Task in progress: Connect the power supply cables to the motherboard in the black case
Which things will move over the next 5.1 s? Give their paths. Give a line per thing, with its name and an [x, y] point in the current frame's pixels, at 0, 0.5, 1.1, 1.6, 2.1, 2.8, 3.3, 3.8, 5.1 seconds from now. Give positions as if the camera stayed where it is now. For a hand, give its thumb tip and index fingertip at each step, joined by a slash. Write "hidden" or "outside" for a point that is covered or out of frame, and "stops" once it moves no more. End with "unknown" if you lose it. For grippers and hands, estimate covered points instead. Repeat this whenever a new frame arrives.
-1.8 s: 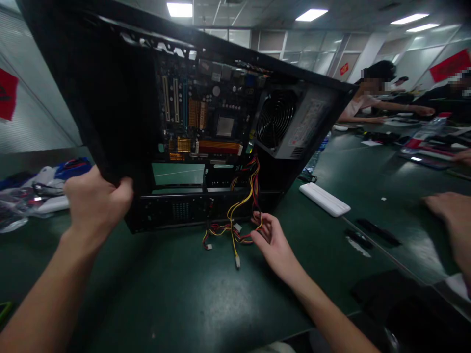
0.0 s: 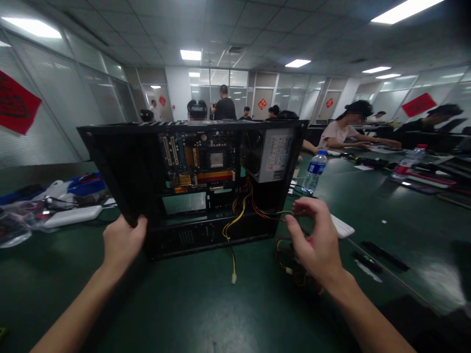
black computer case: [202, 184] [204, 184] [204, 184] [203, 187] [213, 186] stops
multicolored main power cable with black connector: hidden hidden hidden [226, 176] [232, 189] [238, 171] [234, 179] [236, 179] [291, 169]
left hand: [144, 217]/[137, 226] [146, 217]/[141, 223] [146, 217]/[143, 220] [143, 218]/[133, 210] [237, 178]/[242, 188] [253, 179]/[252, 206] [275, 194]/[263, 197] [272, 189]/[265, 198] [219, 174]/[230, 167]
right hand: [288, 215]/[292, 206] [220, 211]/[217, 214] [237, 215]/[236, 217] [227, 196]/[224, 193] [241, 198]/[227, 196] [254, 174]/[253, 176] [249, 185]/[252, 186] [252, 186]/[248, 185] [312, 146]/[281, 163]

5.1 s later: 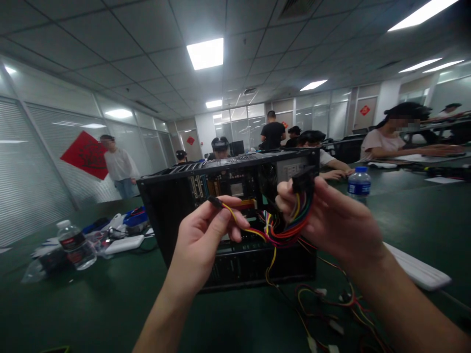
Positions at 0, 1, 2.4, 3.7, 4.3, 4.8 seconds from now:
multicolored main power cable with black connector: [294, 204] [270, 216] [276, 227] [293, 239] [287, 240] [285, 251]
left hand: [230, 211]/[240, 204] [262, 225]/[274, 215] [270, 237]/[279, 235] [278, 260]/[291, 244] [273, 250]/[283, 243] [265, 251]/[281, 243]
right hand: [310, 183]/[287, 197] [269, 221]/[259, 215] [276, 241]/[267, 228] [284, 254]/[274, 244] [280, 256]/[273, 253] [288, 245]/[270, 243]

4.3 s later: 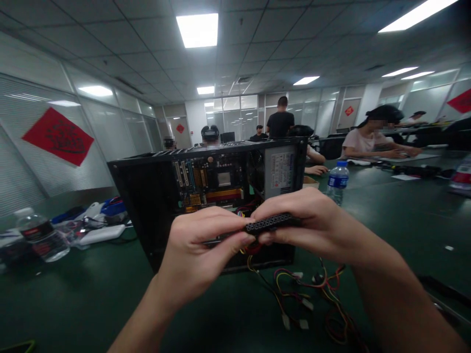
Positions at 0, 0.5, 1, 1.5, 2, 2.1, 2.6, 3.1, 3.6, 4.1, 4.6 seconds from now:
multicolored main power cable with black connector: [268, 227] [265, 237] [261, 259] [299, 210] [267, 234] [259, 243] [261, 231] [265, 218] [261, 219] [261, 217] [266, 219]
left hand: [253, 236]/[263, 230] [244, 238]/[261, 229] [239, 277]/[259, 264] [189, 247]/[209, 239] [219, 230]/[226, 222] [233, 240]/[240, 232] [244, 236]/[254, 229] [245, 225]/[250, 220] [244, 227]/[247, 220] [245, 224]/[247, 217] [247, 226]/[252, 218]
right hand: [260, 242]/[253, 240] [269, 231]/[250, 230] [271, 254]/[248, 252] [341, 233]/[305, 202] [270, 227]/[254, 227] [258, 242]/[248, 237] [250, 241]/[247, 234] [253, 233]/[252, 230] [248, 231]/[247, 227] [249, 229]/[246, 224] [254, 234]/[254, 230]

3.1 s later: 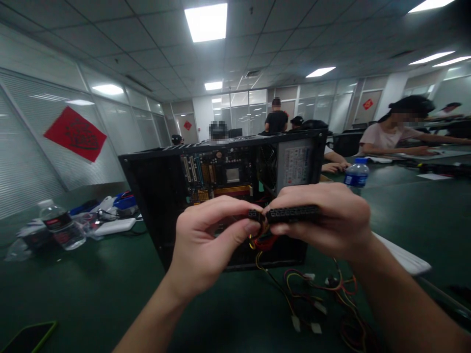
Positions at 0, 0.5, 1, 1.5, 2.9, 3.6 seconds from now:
multicolored main power cable with black connector: [281, 216] [277, 216] [276, 214] [281, 216] [256, 202] [237, 207]
left hand: [258, 223]/[265, 218] [258, 225]/[262, 217] [258, 222]/[261, 215] [260, 224]/[266, 215] [252, 196]/[245, 197] [239, 194]/[235, 195]
right hand: [268, 232]/[267, 228] [262, 229]/[261, 225] [263, 227]/[259, 221] [269, 232]/[268, 229] [252, 211]/[246, 210] [231, 198]/[232, 206]

